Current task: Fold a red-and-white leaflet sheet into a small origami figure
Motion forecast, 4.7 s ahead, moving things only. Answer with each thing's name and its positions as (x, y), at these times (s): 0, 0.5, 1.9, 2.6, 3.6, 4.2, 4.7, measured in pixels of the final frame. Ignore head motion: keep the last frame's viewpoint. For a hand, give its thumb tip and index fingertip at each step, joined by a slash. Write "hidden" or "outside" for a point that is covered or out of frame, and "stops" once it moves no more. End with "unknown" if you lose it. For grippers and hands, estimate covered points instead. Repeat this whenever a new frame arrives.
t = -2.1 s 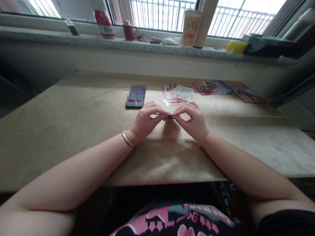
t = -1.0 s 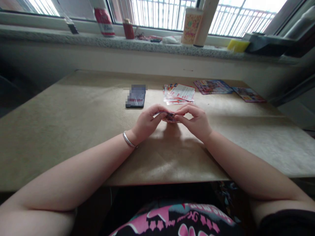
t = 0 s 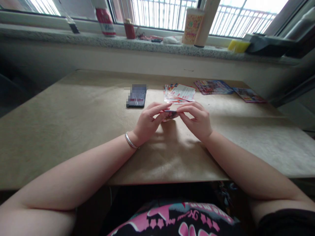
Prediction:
left hand: (168, 113)/(172, 105) (169, 114)/(169, 112) (170, 114)/(169, 116) (170, 117)/(167, 119) (168, 115)/(165, 119) (169, 115)/(165, 118) (166, 113)/(164, 113)
right hand: (179, 113)/(176, 114) (179, 113)/(176, 115) (174, 117)/(175, 119) (174, 116)/(173, 120) (176, 116)/(175, 118) (180, 112)/(179, 114) (181, 106)/(178, 115)

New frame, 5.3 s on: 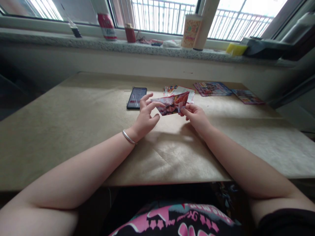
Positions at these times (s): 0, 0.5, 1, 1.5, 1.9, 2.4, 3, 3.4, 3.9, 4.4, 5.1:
folded red-and-white leaflet sheet: (171, 104) (171, 109) (171, 111) (171, 111) (171, 115) (170, 117) (171, 114) (170, 116) (170, 115) (170, 113) (171, 111)
left hand: (157, 114)/(163, 107) (160, 111)/(162, 108) (162, 113)/(164, 111) (164, 116)/(167, 106) (164, 121)/(173, 113) (163, 123)/(169, 119) (163, 115)/(166, 114) (168, 119)/(171, 118) (170, 117)/(170, 118) (172, 123)/(171, 112) (171, 122)/(169, 113)
right hand: (179, 108)/(181, 111) (177, 116)/(176, 116) (180, 113)/(177, 112) (179, 114)/(176, 113) (178, 113)/(177, 112) (177, 115)/(174, 116) (177, 115)/(173, 115) (173, 117)/(172, 118) (170, 116)/(174, 118) (169, 119)/(173, 114) (169, 121)/(172, 114)

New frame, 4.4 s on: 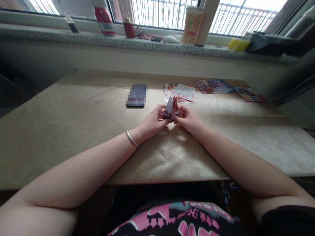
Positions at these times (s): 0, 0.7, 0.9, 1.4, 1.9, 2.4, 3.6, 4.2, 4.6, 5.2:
folded red-and-white leaflet sheet: (171, 111) (171, 109) (171, 109) (171, 109) (172, 109) (171, 110) (171, 116) (171, 119) stops
left hand: (172, 121)/(171, 110) (171, 120)/(170, 111) (172, 121)/(170, 111) (172, 119)/(170, 111) (172, 119)/(172, 117) (172, 121)/(173, 121) (172, 112)/(169, 112) (171, 116)/(170, 118) (172, 114)/(170, 117) (173, 113)/(166, 109)
right hand: (169, 117)/(173, 112) (170, 119)/(172, 112) (170, 121)/(171, 112) (170, 121)/(171, 112) (169, 120)/(172, 114) (172, 123)/(170, 113) (171, 114)/(174, 114) (173, 117)/(174, 117) (174, 115)/(175, 116) (170, 114)/(172, 107)

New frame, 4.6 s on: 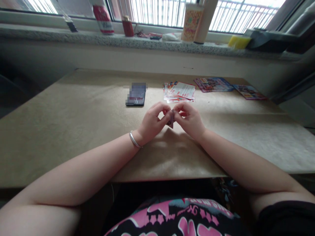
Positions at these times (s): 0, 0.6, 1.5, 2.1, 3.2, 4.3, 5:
left hand: (171, 112)/(169, 115) (172, 111)/(166, 107) (165, 117)/(169, 115) (168, 120)/(168, 119) (168, 122)/(171, 115) (168, 125)/(172, 118) (168, 123)/(171, 118)
right hand: (173, 113)/(174, 114) (169, 113)/(171, 106) (168, 119)/(170, 115) (169, 123)/(167, 114) (171, 117)/(169, 110) (173, 116)/(167, 115) (174, 113)/(169, 107)

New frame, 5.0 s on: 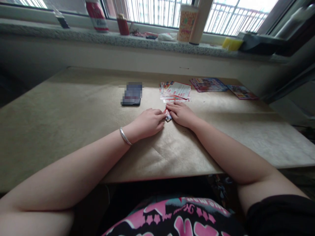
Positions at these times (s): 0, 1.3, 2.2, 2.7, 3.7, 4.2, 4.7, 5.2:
left hand: (164, 122)/(167, 117) (160, 120)/(167, 117) (161, 120)/(164, 121) (161, 120)/(166, 120) (160, 118)/(163, 115) (159, 118)/(161, 116) (160, 118)/(160, 118) (158, 115)/(158, 116)
right hand: (170, 112)/(165, 107) (174, 117)/(169, 118) (167, 121)/(164, 111) (168, 120)/(167, 121) (167, 119)/(166, 118) (168, 120)/(167, 117) (168, 120)/(166, 119) (169, 116)/(167, 116)

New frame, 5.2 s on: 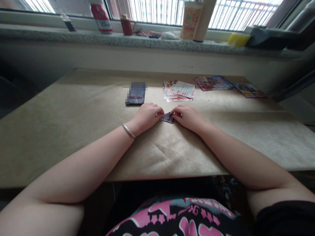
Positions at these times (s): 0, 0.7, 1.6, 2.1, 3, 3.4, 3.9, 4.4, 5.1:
folded red-and-white leaflet sheet: (168, 118) (168, 118) (168, 118) (169, 118) (170, 113) (169, 111) (167, 113) (168, 114) (167, 116)
right hand: (173, 116)/(171, 116) (173, 117)/(173, 115) (173, 117)/(174, 118) (177, 118)/(178, 119) (175, 112)/(177, 118) (174, 113)/(172, 108) (173, 112)/(172, 113) (173, 114)/(172, 114) (172, 115)/(170, 116)

